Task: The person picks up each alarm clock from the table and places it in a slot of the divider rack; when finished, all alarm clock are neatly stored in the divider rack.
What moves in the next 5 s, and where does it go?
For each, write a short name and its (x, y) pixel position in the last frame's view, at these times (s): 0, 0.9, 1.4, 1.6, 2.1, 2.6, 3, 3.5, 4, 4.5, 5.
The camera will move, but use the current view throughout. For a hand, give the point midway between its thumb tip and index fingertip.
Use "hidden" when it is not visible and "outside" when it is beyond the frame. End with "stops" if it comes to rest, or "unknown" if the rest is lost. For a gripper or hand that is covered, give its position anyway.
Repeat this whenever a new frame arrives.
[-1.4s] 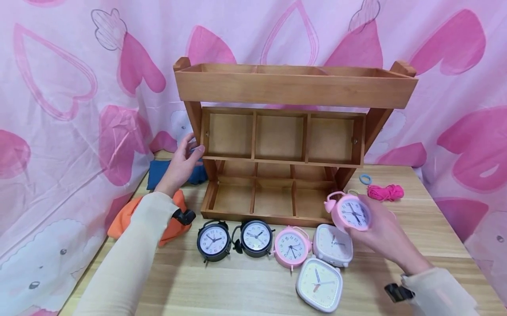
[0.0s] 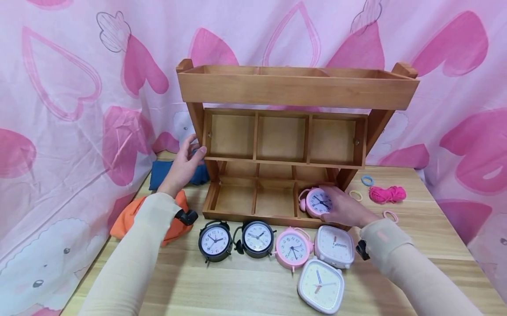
white square alarm clock: (335, 246) (335, 246) (335, 246) (335, 246) (334, 245) (334, 245) (345, 240) (317, 214) (286, 199) (276, 197) (274, 198)
right hand: (321, 203) (341, 207) (353, 234) (347, 244) (339, 247) (338, 247) (351, 243) (320, 216) (289, 200) (279, 197) (276, 199)

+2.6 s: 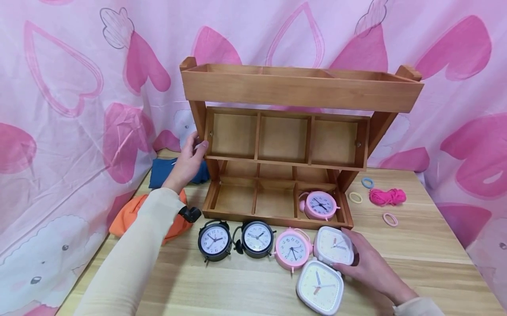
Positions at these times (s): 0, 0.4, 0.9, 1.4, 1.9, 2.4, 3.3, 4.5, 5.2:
white square alarm clock: (334, 247) (346, 241) (318, 215) (288, 199) (277, 198) stops
right hand: (338, 248) (351, 244) (321, 217) (289, 201) (280, 198) (277, 199) (316, 211) (317, 284) (317, 288)

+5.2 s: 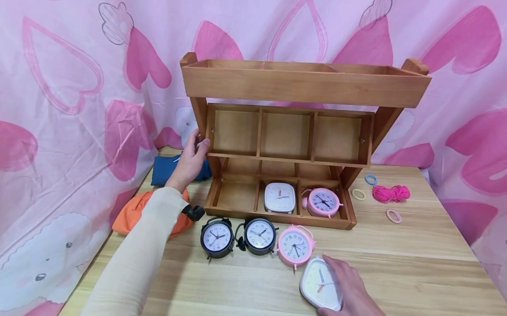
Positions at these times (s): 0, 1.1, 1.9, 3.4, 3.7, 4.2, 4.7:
white square alarm clock: (322, 284) (268, 209) (233, 192) stops
right hand: (320, 286) (269, 208) (234, 191) (243, 187) (267, 191) (311, 215) (303, 246)

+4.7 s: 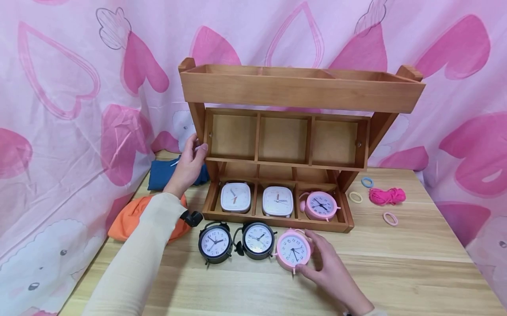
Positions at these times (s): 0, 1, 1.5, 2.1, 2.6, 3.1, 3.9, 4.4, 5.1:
pink twin-bell alarm clock: (293, 250) (294, 252) (318, 227) (346, 162) (338, 145) (336, 142) (335, 145) stops
right hand: (301, 249) (298, 255) (325, 231) (352, 164) (341, 146) (341, 142) (341, 144) (341, 149) (331, 165)

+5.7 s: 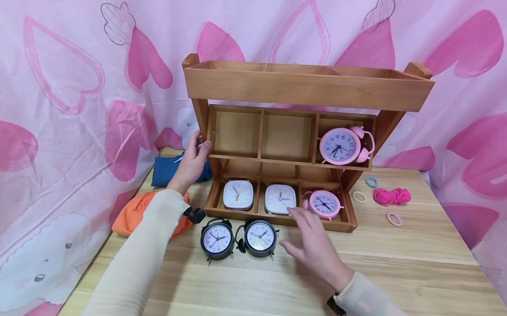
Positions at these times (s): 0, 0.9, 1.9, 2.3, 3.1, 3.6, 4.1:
black twin-bell alarm clock: (260, 237) (259, 237) (277, 206) (291, 174) (288, 138) (293, 139) (289, 141)
right hand: (286, 226) (260, 239) (277, 211) (293, 177) (289, 141) (292, 142) (290, 146)

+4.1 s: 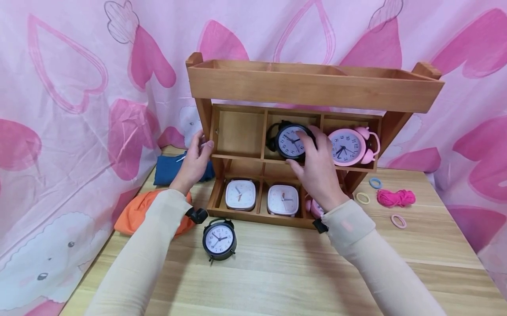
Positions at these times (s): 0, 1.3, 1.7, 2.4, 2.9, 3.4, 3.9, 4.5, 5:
black twin-bell alarm clock: (219, 240) (219, 240) (218, 239) (219, 240) (239, 228) (251, 190) (237, 147) (233, 137) (235, 136)
right hand: (294, 147) (230, 232) (214, 238) (214, 241) (236, 230) (246, 192) (233, 150) (233, 139) (234, 142)

